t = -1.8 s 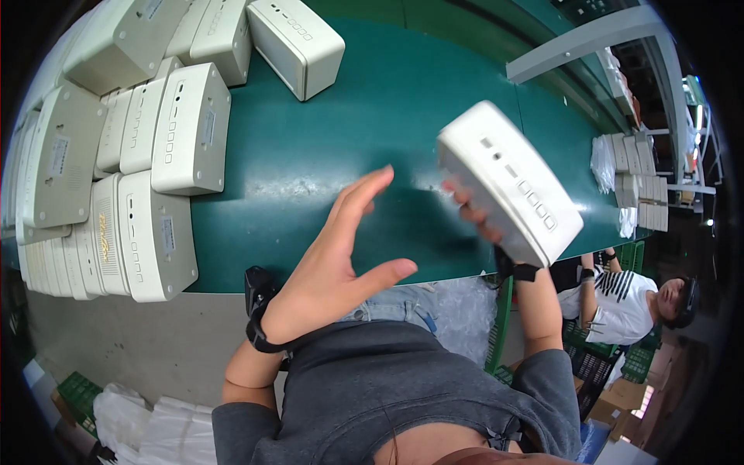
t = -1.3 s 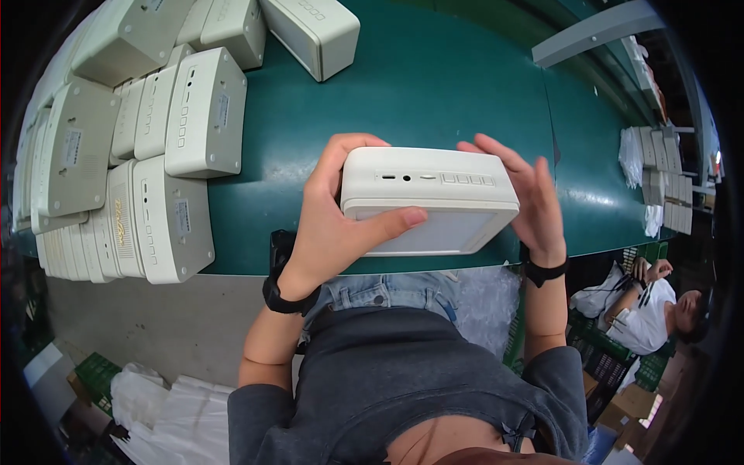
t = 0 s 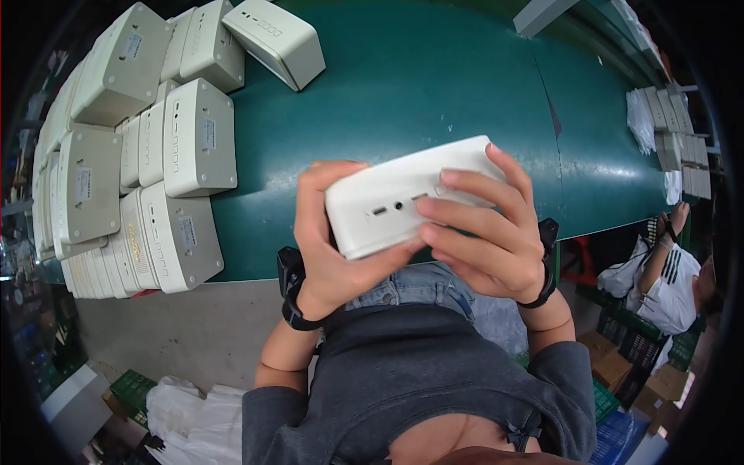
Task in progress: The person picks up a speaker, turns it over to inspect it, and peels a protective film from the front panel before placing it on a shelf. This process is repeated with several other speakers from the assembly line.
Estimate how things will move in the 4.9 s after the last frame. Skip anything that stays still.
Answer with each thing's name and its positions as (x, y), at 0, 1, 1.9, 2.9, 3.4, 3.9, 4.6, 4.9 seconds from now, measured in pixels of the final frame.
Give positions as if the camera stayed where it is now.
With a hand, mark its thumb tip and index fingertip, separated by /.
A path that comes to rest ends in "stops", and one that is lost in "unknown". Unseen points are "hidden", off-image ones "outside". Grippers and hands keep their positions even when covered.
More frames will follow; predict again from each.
cream speaker with white panel: (413, 198) (430, 201) (407, 177) (382, 222) (378, 225) (378, 224) (282, 120) outside
left hand: (416, 238)/(360, 169) (320, 163)/(355, 122) (376, 202)/(336, 113) (271, 188)/(358, 126) unknown
right hand: (440, 254)/(433, 227) (492, 165)/(469, 132) (489, 160)/(434, 161) (414, 254)/(409, 215) (417, 250)/(409, 220) (422, 242)/(409, 218) (589, 21)/(565, 1) unknown

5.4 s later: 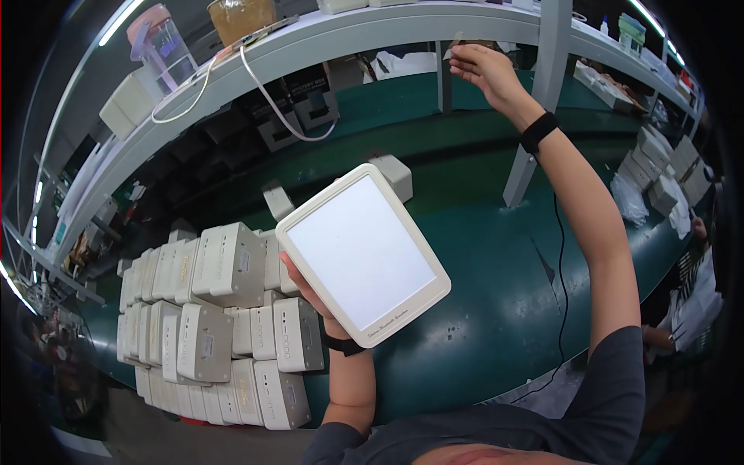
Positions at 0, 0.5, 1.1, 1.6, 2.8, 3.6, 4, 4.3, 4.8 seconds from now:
cream speaker with white panel: (363, 255) (372, 256) (366, 253) (366, 257) (227, 62) (288, 1) stops
cream speaker with white panel: (393, 177) (393, 177) (393, 177) (393, 177) (393, 177) (393, 177) (438, 163) (440, 165) (429, 180)
cream speaker with white panel: (279, 202) (279, 202) (279, 202) (279, 202) (279, 202) (279, 202) (339, 203) (344, 191) (362, 357)
small yellowish sticker: (449, 53) (461, 47) (392, 230) (379, 255) (184, 47) hidden hidden hidden hidden
left hand: (276, 258)/(327, 203) (278, 264)/(322, 191) (276, 269)/(325, 188) (286, 275)/(332, 186) (230, 70)/(130, 91) (365, 124)/(374, 102) (349, 178)/(324, 165) (340, 169)/(324, 161) (371, 379)/(367, 331)
right hand: (456, 47)/(448, 50) (461, 45)/(463, 50) (406, 228)/(406, 216) (384, 260)/(391, 247) (422, 257)/(412, 201) (454, 246)/(451, 225) (444, 181)/(449, 152) (447, 178)/(449, 150) (444, 194)/(446, 166)

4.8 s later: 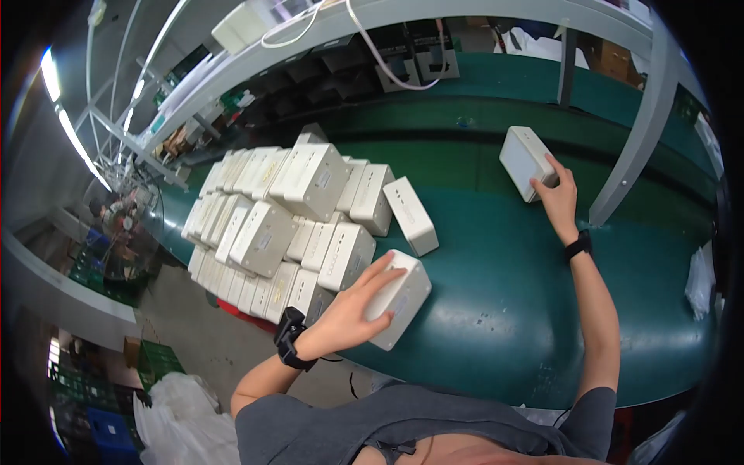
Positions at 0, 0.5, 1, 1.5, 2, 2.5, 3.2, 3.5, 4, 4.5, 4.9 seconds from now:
cream speaker with white panel: (527, 163) (427, 217) (421, 213) stops
cream speaker with white panel: (395, 299) (379, 285) (377, 281) (370, 282) stops
cream speaker with white panel: (312, 135) (312, 135) (312, 135) (329, 144) (314, 145) (316, 144) (352, 95) (362, 204) (457, 285) (473, 329) (463, 333)
left hand: (392, 321)/(409, 276) (377, 306)/(382, 270) (375, 291)/(376, 259) (343, 125)/(338, 129) (376, 132)/(376, 118) (357, 143)/(360, 133) (325, 74)/(338, 81) (328, 195)/(342, 179) (355, 302)/(371, 265) (313, 346)/(326, 300) (191, 399)/(180, 380)
right hand: (537, 183)/(547, 156) (425, 257)/(429, 216) (447, 251)/(456, 221) (453, 262)/(450, 251) (443, 259)/(440, 254) (439, 258)/(436, 257) (436, 249)/(435, 248) (473, 211)/(437, 214) (487, 294)/(467, 280) (485, 355)/(496, 312) (461, 369)/(488, 310)

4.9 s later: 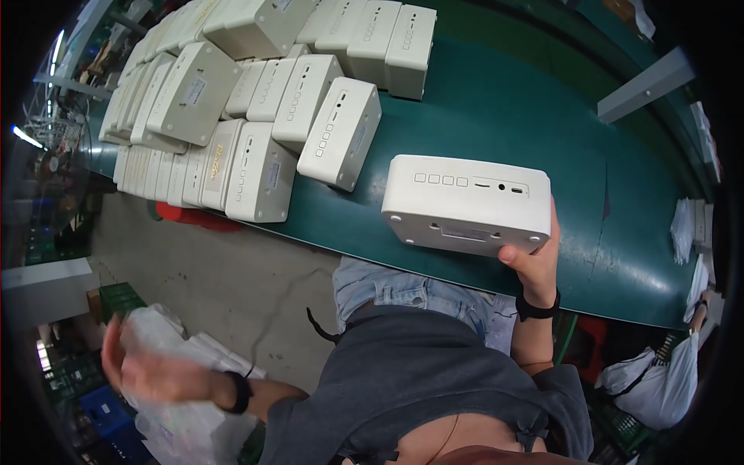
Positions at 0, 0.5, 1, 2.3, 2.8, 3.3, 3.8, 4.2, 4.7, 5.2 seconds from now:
cream speaker with white panel: (467, 207) (497, 191) (514, 183) (510, 190) (487, 169) (569, 182) (506, 245) (472, 198) (485, 183) (492, 205)
left hand: (125, 364)/(106, 336) (460, 241)/(445, 174) (476, 229)/(464, 185) (498, 268)/(499, 153) (480, 242)/(463, 131) (354, 155)/(361, 116) (498, 268)/(526, 178) (424, 137)/(452, 148) (406, 130)/(442, 112) (462, 251)/(450, 122)
right hand: (499, 252)/(518, 176) (528, 238)/(565, 173) (488, 235)/(568, 189) (473, 258)/(522, 177) (558, 228)/(535, 190) (600, 203)/(597, 198) (541, 215)/(507, 218) (558, 240)/(527, 195) (549, 200)/(509, 180) (547, 214)/(503, 197)

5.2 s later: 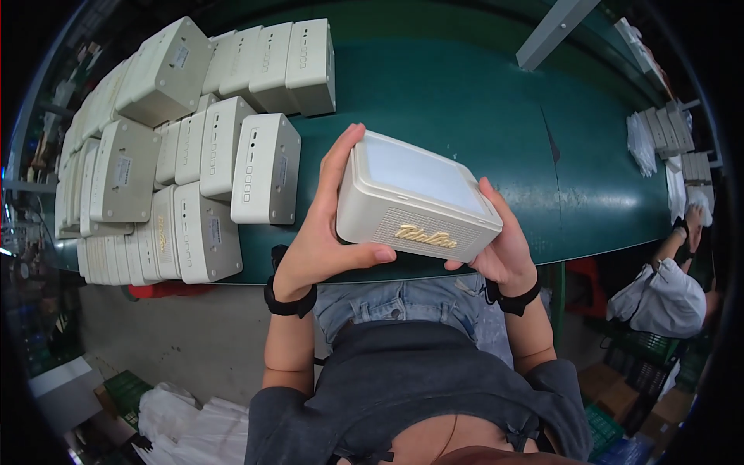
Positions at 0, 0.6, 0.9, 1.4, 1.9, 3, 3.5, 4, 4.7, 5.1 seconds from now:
cream speaker with white panel: (416, 198) (431, 223) (424, 211) (437, 206) (436, 196) (421, 193) stops
left hand: (401, 255)/(352, 128) (398, 226)/(380, 174) (366, 186)/(377, 172) (383, 180)/(391, 171) (385, 172)/(394, 160) (386, 178)/(383, 159) (378, 191)/(374, 165) (380, 190)/(377, 165) (378, 187)/(374, 161) (379, 185)/(374, 159)
right hand: (488, 180)/(437, 180) (499, 255)/(476, 194) (459, 237)/(456, 198) (486, 204)/(463, 193) (485, 191)/(459, 186) (471, 190)/(452, 184) (465, 190)/(447, 183) stops

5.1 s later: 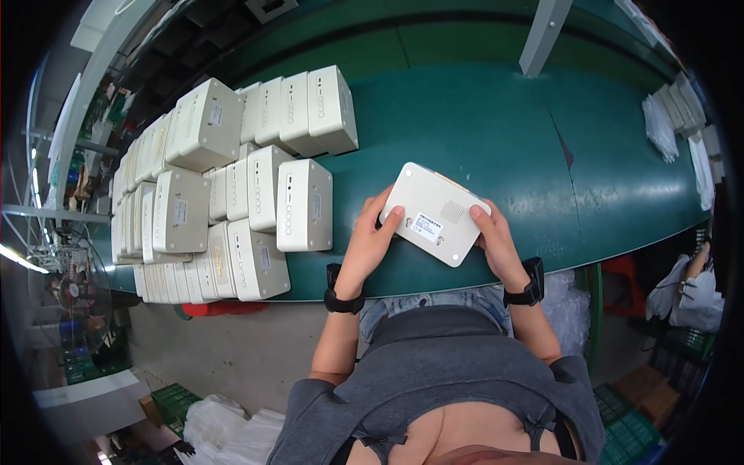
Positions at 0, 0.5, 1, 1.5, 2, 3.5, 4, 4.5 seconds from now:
cream speaker with white panel: (435, 214) (444, 200) (405, 216) (386, 223) (396, 237) (526, 157) (549, 186) (524, 192)
left hand: (401, 209)/(396, 186) (403, 211)/(378, 175) (364, 214)/(389, 188) (367, 201)/(434, 195) (383, 214)/(445, 209) (367, 233)/(336, 186) (436, 262)/(447, 236) (443, 267)/(455, 243)
right hand: (475, 207)/(463, 202) (461, 248)/(488, 200) (448, 272)/(474, 207) (477, 262)/(479, 218) (445, 302)/(452, 265) (571, 207)/(547, 170) (579, 213)/(542, 189) (578, 221)/(544, 190)

